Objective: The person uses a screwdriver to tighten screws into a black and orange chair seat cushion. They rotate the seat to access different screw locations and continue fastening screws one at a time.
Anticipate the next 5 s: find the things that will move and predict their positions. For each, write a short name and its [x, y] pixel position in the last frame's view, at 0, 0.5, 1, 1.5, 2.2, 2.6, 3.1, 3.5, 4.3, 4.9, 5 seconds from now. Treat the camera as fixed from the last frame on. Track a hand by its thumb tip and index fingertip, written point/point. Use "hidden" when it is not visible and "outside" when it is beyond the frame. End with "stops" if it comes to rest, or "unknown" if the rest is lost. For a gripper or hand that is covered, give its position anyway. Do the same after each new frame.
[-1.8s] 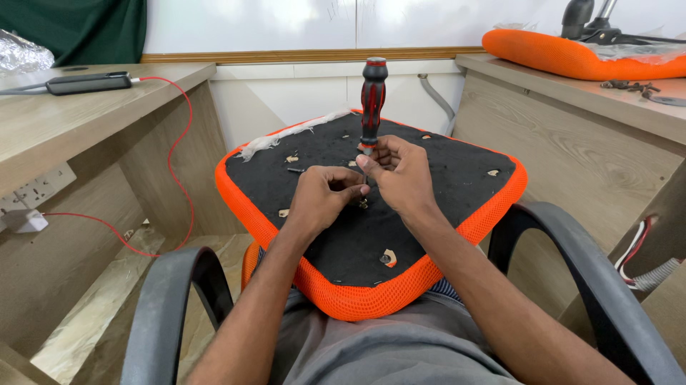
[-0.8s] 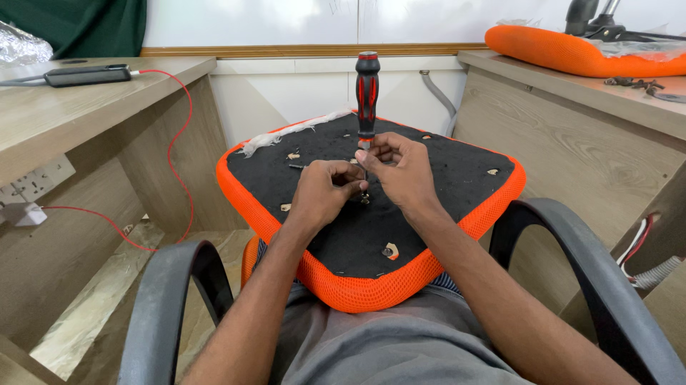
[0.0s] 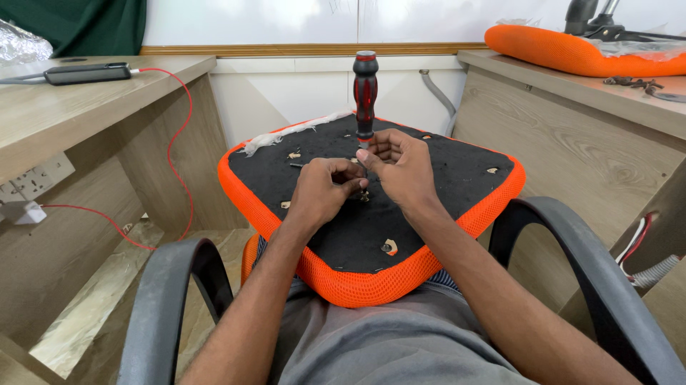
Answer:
black and red screwdriver: [366, 112] [373, 112] [375, 110] [380, 112] [372, 110] [381, 111] [377, 111] [374, 110] [370, 110] stops
left hand: [366, 181]/[363, 176] [362, 177]/[362, 173] [356, 174]/[362, 173] [350, 181]/[363, 172] [349, 183]/[362, 173] [350, 183]/[363, 171] [351, 184]/[363, 171] [350, 184]/[362, 172] [352, 183]/[361, 172] [364, 172]/[365, 172] [364, 175]/[365, 172]

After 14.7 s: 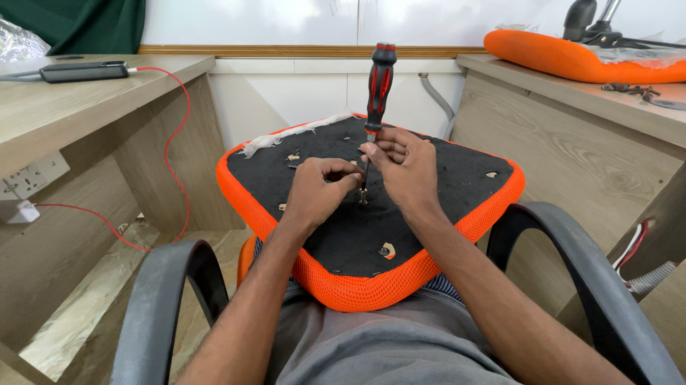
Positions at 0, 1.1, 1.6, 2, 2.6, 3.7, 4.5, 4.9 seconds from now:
black and red screwdriver: [376, 107] [380, 108] [363, 107] [360, 107] [371, 106] [371, 105] [379, 104] [372, 107]

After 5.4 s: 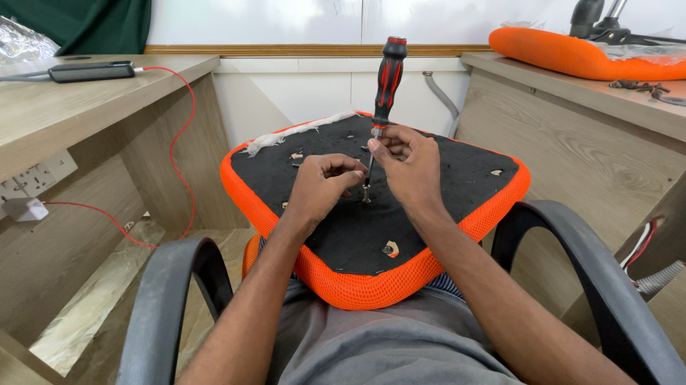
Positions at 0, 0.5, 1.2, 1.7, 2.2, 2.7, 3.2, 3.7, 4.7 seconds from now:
left hand: [359, 174]/[366, 170] [358, 175]/[365, 171] [357, 175]/[364, 171] [359, 175]/[365, 171] [355, 180]/[363, 173] [366, 199]/[366, 185] [368, 199]/[366, 186] stops

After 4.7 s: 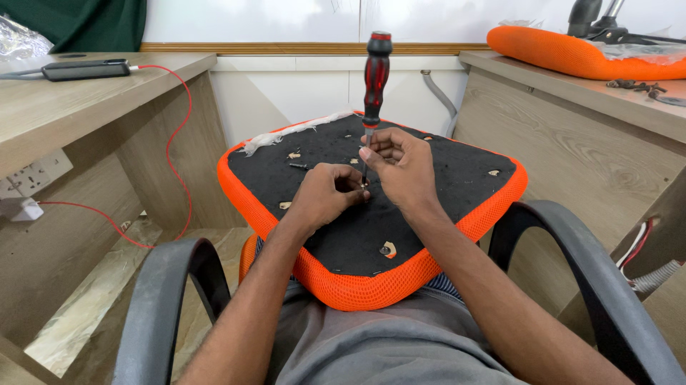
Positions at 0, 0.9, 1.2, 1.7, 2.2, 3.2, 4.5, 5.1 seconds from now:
left hand: [365, 197]/[362, 190] [367, 195]/[363, 191] [367, 195]/[362, 190] [368, 194]/[364, 190] [367, 196]/[363, 190] [367, 162]/[368, 156] [368, 161]/[365, 158] [368, 165]/[364, 160]

